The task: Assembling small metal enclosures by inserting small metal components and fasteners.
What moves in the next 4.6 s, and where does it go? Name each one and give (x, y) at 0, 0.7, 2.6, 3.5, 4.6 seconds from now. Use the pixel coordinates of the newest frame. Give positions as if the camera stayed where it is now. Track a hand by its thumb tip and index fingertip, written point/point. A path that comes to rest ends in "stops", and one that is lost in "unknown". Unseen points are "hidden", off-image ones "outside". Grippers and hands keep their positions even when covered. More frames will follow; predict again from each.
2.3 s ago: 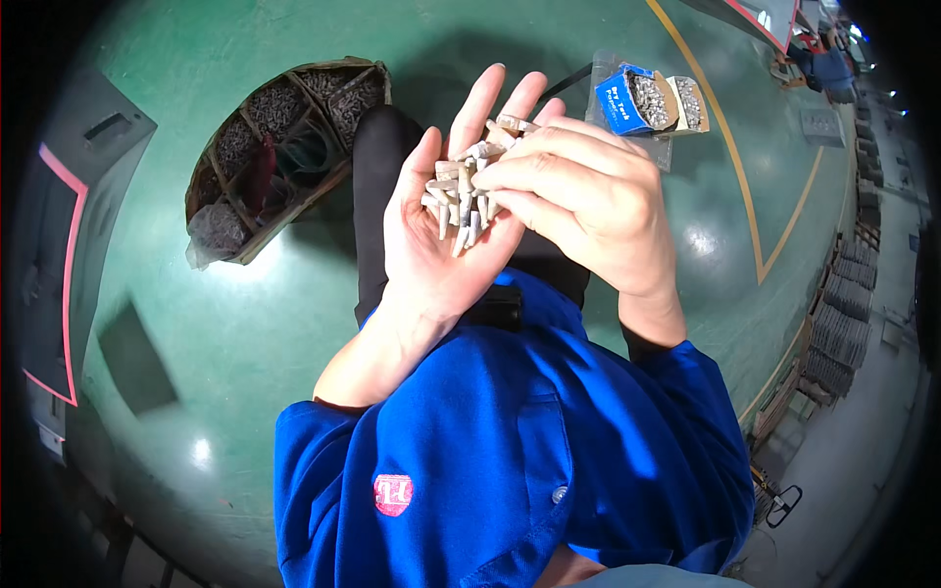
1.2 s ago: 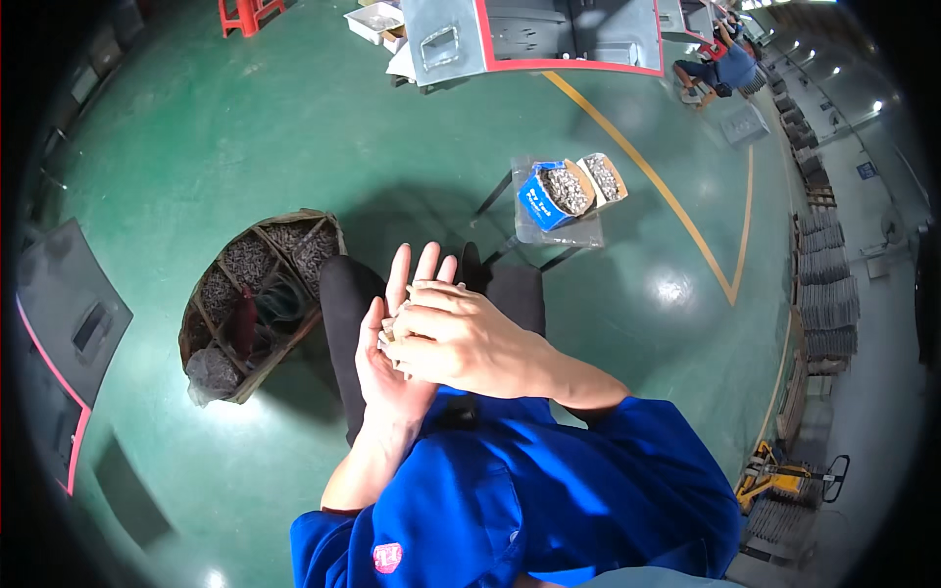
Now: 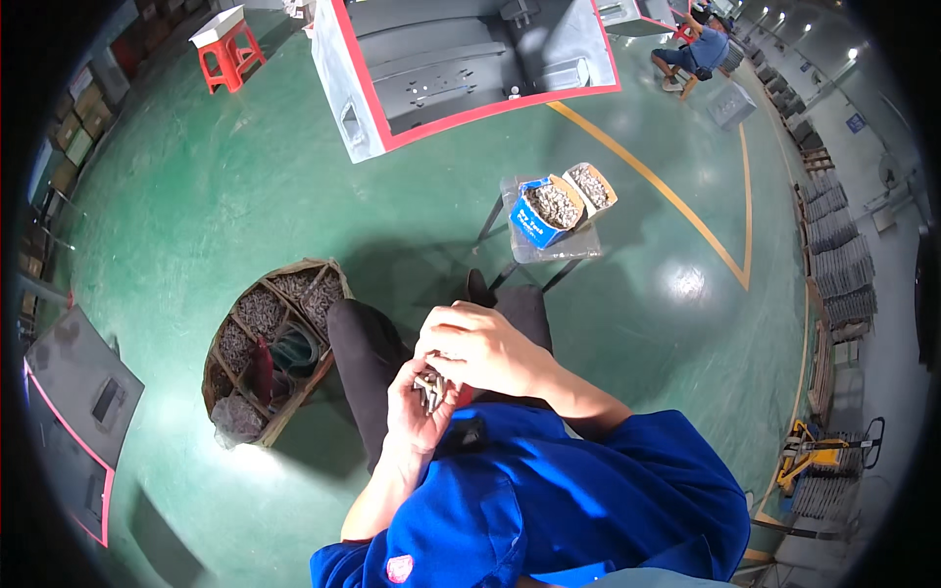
handful of small tapered plugs: (429, 387) (418, 368) (422, 379) (427, 379) (433, 377)
gray metal enclosure with red-taped rim: (463, 62) (463, 62) (463, 62) (463, 62) (246, 169)
left hand: (413, 357)/(430, 354) (389, 341)/(426, 294) (413, 359)/(427, 348) (421, 349)/(435, 354) (435, 359)/(446, 361)
right hand: (431, 361)/(431, 355) (452, 348)/(428, 323) (610, 212)/(593, 206) (453, 307)/(450, 310) (380, 211)/(376, 185)

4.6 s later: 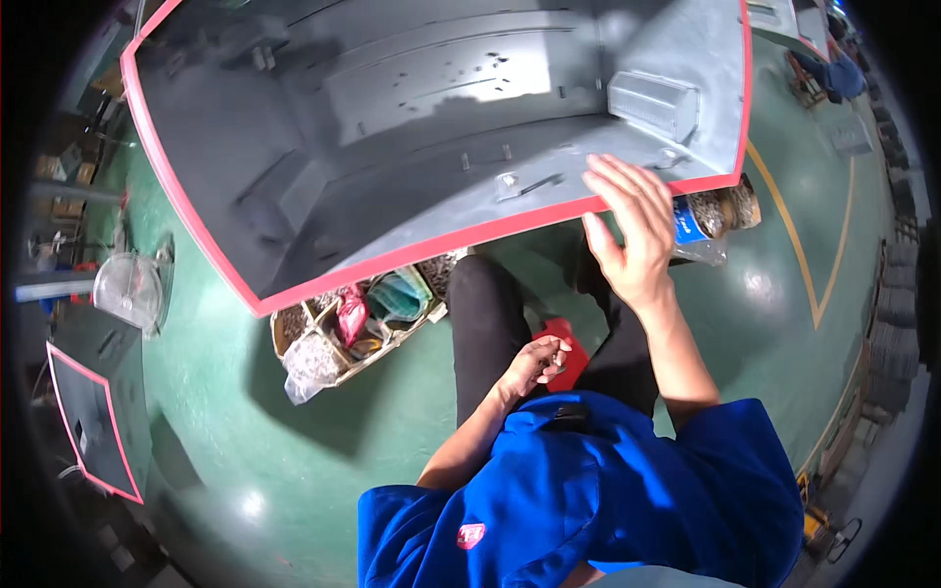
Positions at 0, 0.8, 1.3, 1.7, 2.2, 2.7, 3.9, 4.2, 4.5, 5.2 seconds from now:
handful of small tapered plugs: (548, 362) (546, 370) (584, 358) (601, 358) (537, 360) (431, 384) (356, 380) (433, 367) (509, 368) (576, 377)
gray metal enclosure with red-taped rim: (434, 125) (498, 102) (512, 100) (512, 100) (422, 257) (351, 319) (266, 259) (268, 451) stops
left hand: (555, 342)/(567, 348) (558, 351)/(568, 355) (598, 323)/(613, 316) (586, 313)/(633, 305) (525, 325)/(565, 304) (401, 354)/(423, 344) (328, 352)/(337, 348) (425, 343)/(434, 321) (537, 355)/(521, 304) (539, 360)/(580, 306)
right hand: (590, 210)/(594, 176) (688, 251)/(715, 211) (638, 308)/(643, 295) (658, 362)/(659, 343) (657, 310)/(644, 307) (440, 335)/(473, 346) (308, 319)/(370, 295) (447, 376)/(454, 363) (518, 360)/(525, 350) (617, 360)/(613, 344)

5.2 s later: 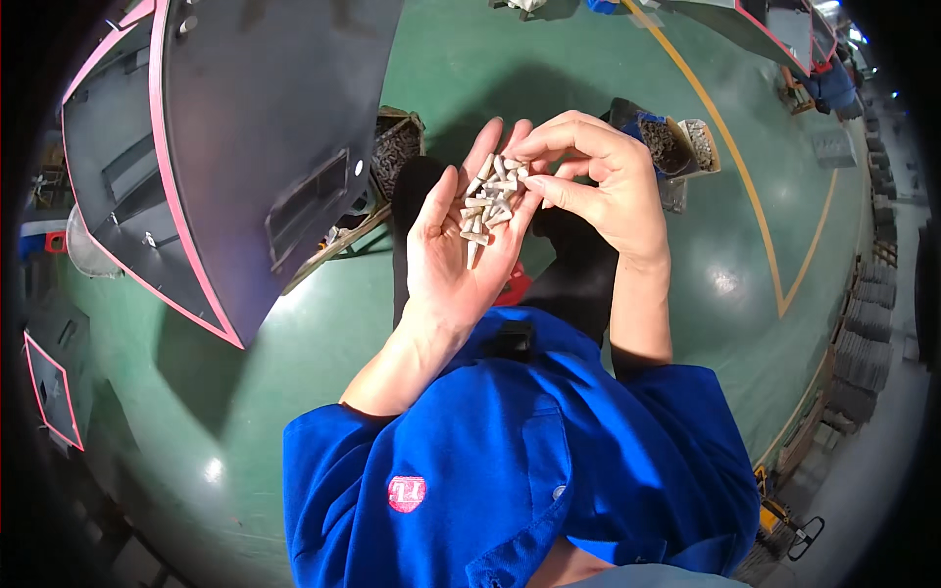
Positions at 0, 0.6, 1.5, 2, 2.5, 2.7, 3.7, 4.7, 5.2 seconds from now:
handful of small tapered plugs: (490, 198) (478, 207) (489, 216) (483, 200) (478, 193) (468, 199) (468, 213) (455, 225) (497, 258)
left hand: (448, 168)/(495, 126) (443, 170)/(486, 125) (445, 178)/(497, 133) (429, 160)/(496, 115) (417, 158)/(486, 112) (416, 164)/(481, 121) (420, 177)/(481, 125) (433, 194)/(461, 157) (499, 208)/(522, 191)
right hand: (532, 176)/(525, 150) (518, 194)/(504, 170) (526, 188)/(520, 164) (496, 245)/(497, 231) (515, 214)/(508, 192) (498, 229)/(485, 202) (528, 173)/(529, 161) (508, 182)/(507, 174) (558, 177)/(556, 169)

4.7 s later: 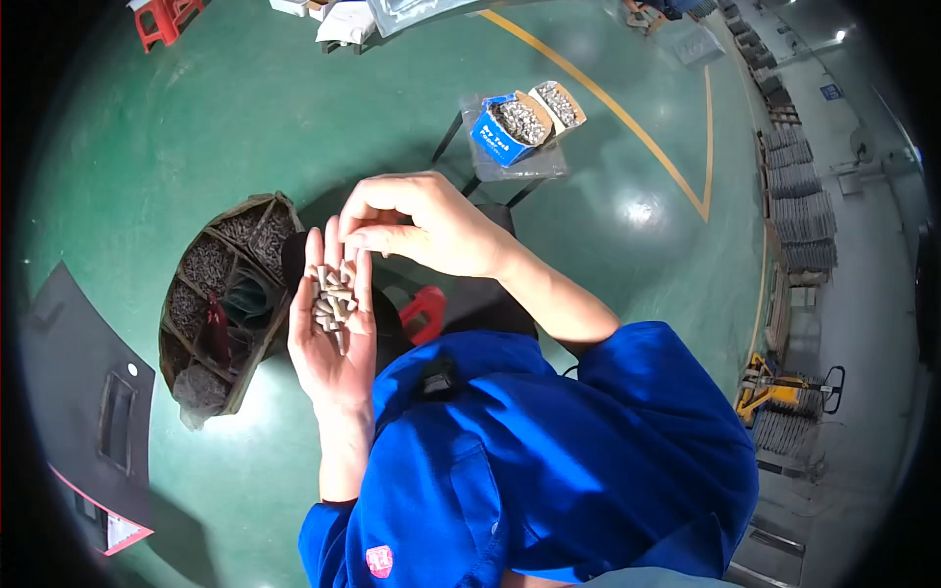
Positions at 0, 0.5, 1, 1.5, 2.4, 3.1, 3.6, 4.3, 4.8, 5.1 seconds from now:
handful of small tapered plugs: (334, 298) (387, 309) (314, 349) (277, 320) (259, 264) (264, 229) (268, 204) (247, 229) (275, 219) (277, 227)
left hand: (302, 281)/(314, 233) (368, 263)/(383, 236) (282, 313)/(292, 298) (250, 303)/(267, 294) (228, 242)/(237, 212) unknown
right hand: (354, 243)/(351, 236) (411, 208)/(406, 201) (192, 253)/(185, 243) (260, 290)/(242, 297) (245, 248)/(238, 237) unknown

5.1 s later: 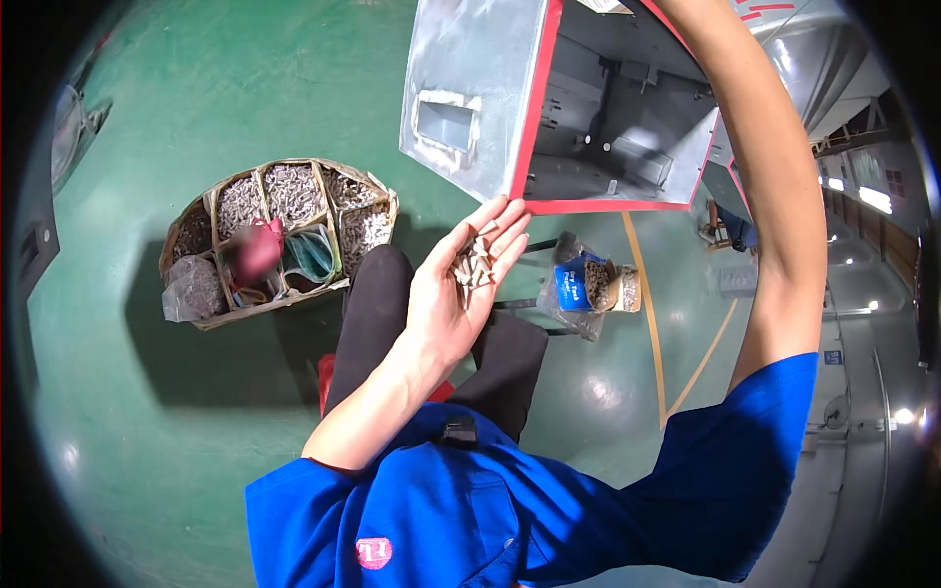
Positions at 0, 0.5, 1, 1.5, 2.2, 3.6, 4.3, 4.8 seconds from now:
handful of small tapered plugs: (473, 263) (461, 252) (451, 280) (437, 337) (483, 372) (411, 289) hidden hidden
gray metal enclosure with red-taped rim: (556, 103) (557, 103) (563, 117) (554, 122) (497, 97) (536, 176) stops
left hand: (465, 221)/(502, 198) (451, 212)/(488, 191) (444, 245)/(474, 227) (441, 300)/(459, 293) (494, 346)/(511, 345) (377, 250)/(419, 233) (246, 213)/(241, 216) (248, 224)/(249, 222)
right hand: outside outside outside (625, 178)/(628, 171) (563, 213)/(586, 181) (468, 288)/(463, 270) (415, 270)/(402, 243) (382, 278)/(362, 248)

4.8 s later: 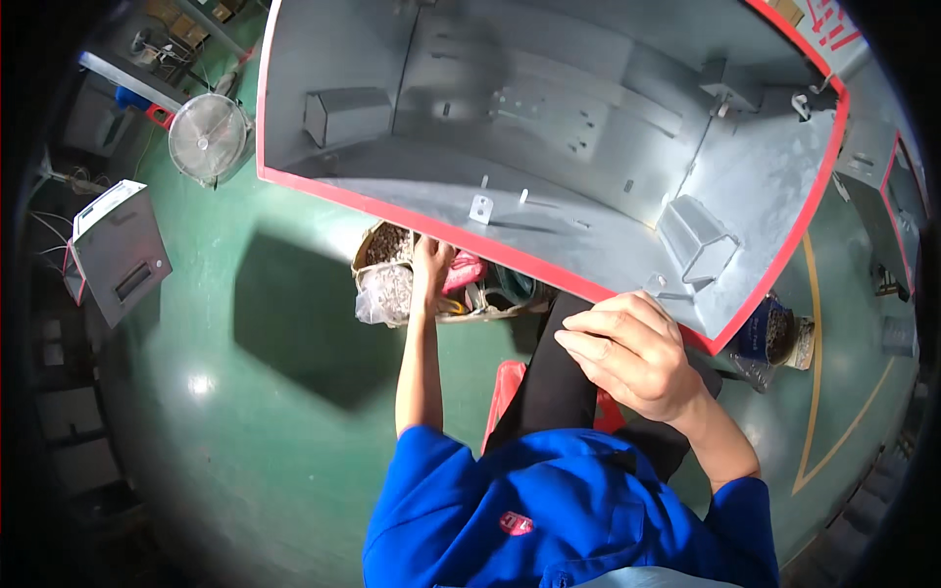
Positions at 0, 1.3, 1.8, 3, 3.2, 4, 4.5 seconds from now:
gray metal enclosure with red-taped rim: (551, 140) (476, 189) (445, 207) (451, 191) (507, 228) (427, 281) (427, 281)
left hand: (444, 245)/(445, 242) (556, 342)/(563, 301) (522, 370)/(523, 337) (403, 396)/(398, 369) (396, 468)/(393, 442) (489, 437)/(524, 406) (491, 387)/(520, 383)
right hand: (580, 361)/(567, 337) (509, 250)/(499, 246) (458, 296)/(459, 285) (731, 362)/(755, 282) (624, 452)/(712, 359) (551, 476)/(545, 460) (546, 449)/(550, 439)

